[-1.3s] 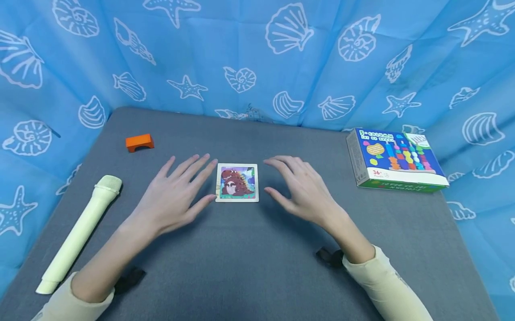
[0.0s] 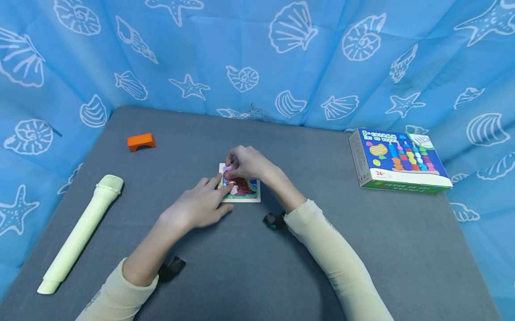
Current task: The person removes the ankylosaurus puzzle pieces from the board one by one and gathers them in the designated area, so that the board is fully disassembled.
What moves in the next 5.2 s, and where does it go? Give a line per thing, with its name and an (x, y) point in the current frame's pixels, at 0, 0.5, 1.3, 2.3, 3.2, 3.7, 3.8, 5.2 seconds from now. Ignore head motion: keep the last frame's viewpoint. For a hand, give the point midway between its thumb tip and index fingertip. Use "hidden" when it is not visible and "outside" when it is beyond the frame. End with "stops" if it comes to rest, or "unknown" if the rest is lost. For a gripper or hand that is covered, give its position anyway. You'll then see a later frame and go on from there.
purple and brown corner puzzle piece: (229, 171) (228, 171) (229, 171) (229, 171) (229, 171) (228, 170) (228, 170) (272, 165)
right hand: (232, 172) (232, 173) (232, 172) (233, 172) (233, 172) (231, 170) (232, 169) (278, 161)

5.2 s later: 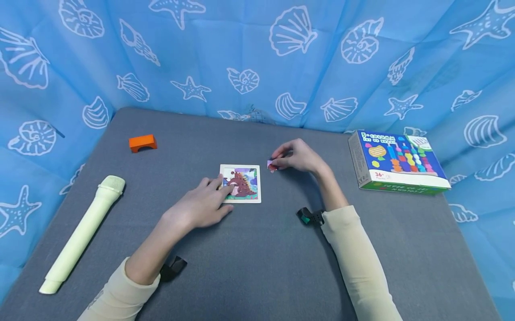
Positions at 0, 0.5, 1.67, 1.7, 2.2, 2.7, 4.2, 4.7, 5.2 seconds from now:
lilac edge puzzle piece with brown spikes: (241, 172) (241, 172) (239, 171) (239, 171) (240, 169) (267, 164) (286, 165) hidden hidden
left hand: (239, 196) (238, 195) (245, 200) (245, 200) (246, 201) (246, 201) (245, 199) (251, 201) (253, 201)
right hand: (278, 162) (257, 170) (239, 174) (239, 174) (245, 168) (274, 158) (285, 163) (255, 176) (254, 177)

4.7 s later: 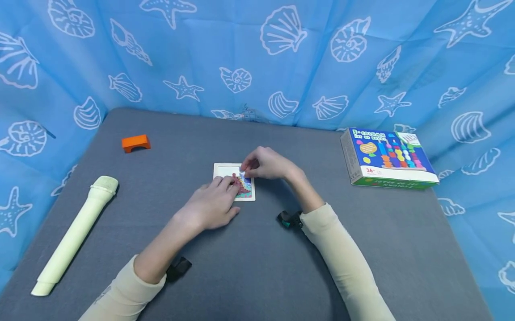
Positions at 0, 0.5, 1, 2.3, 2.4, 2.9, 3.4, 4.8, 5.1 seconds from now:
white and green corner puzzle piece: (245, 173) (244, 172) (243, 170) (295, 165) (297, 165) (301, 165) hidden (301, 166) (301, 166)
left hand: (245, 199) (247, 199) (248, 199) (248, 199) (248, 199) (248, 199) (245, 199) (243, 211) (242, 210)
right hand: (249, 175) (247, 176) (247, 172) (303, 162) (305, 162) (308, 162) (286, 163) (227, 180) (227, 180)

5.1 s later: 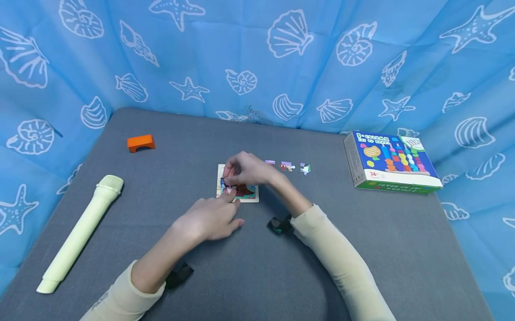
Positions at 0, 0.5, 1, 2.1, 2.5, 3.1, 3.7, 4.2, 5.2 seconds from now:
puzzle piece with dinosaur face: (228, 183) (238, 180) (265, 177) (272, 181) hidden hidden hidden hidden (271, 181)
reddish-brown dinosaur body puzzle piece: (240, 186) (240, 186) (240, 186) (240, 186) (240, 186) (239, 182) (239, 180) (243, 180) (292, 178)
right hand: (231, 181) (243, 179) (269, 174) (278, 176) (262, 178) (244, 179) (243, 179) (248, 178) (302, 173)

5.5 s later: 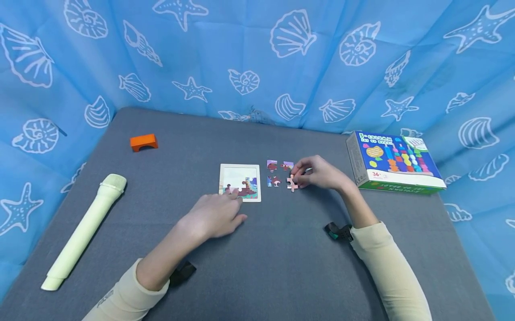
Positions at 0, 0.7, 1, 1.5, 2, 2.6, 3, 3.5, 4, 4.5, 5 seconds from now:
right hand: (299, 178) (266, 180) (254, 181) stops

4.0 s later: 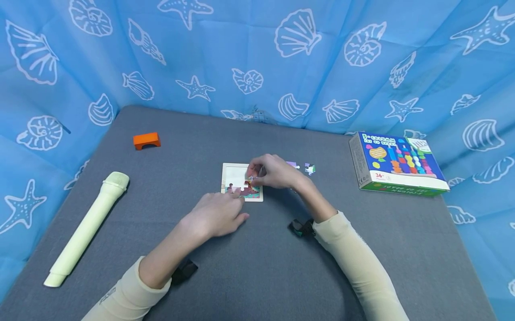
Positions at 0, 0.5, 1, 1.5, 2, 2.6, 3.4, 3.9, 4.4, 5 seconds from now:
blue and orange edge puzzle piece: (250, 180) (252, 182) (251, 181) (275, 182) (311, 185) (316, 186) stops
left hand: (251, 209) (251, 209) (251, 209) (251, 209) (251, 210) (251, 210) (253, 212) (254, 217) (256, 219) (257, 221)
right hand: (255, 182) (256, 184) (257, 181) (280, 181) (317, 182) (320, 182) (248, 185) (239, 187) (237, 187) (240, 180)

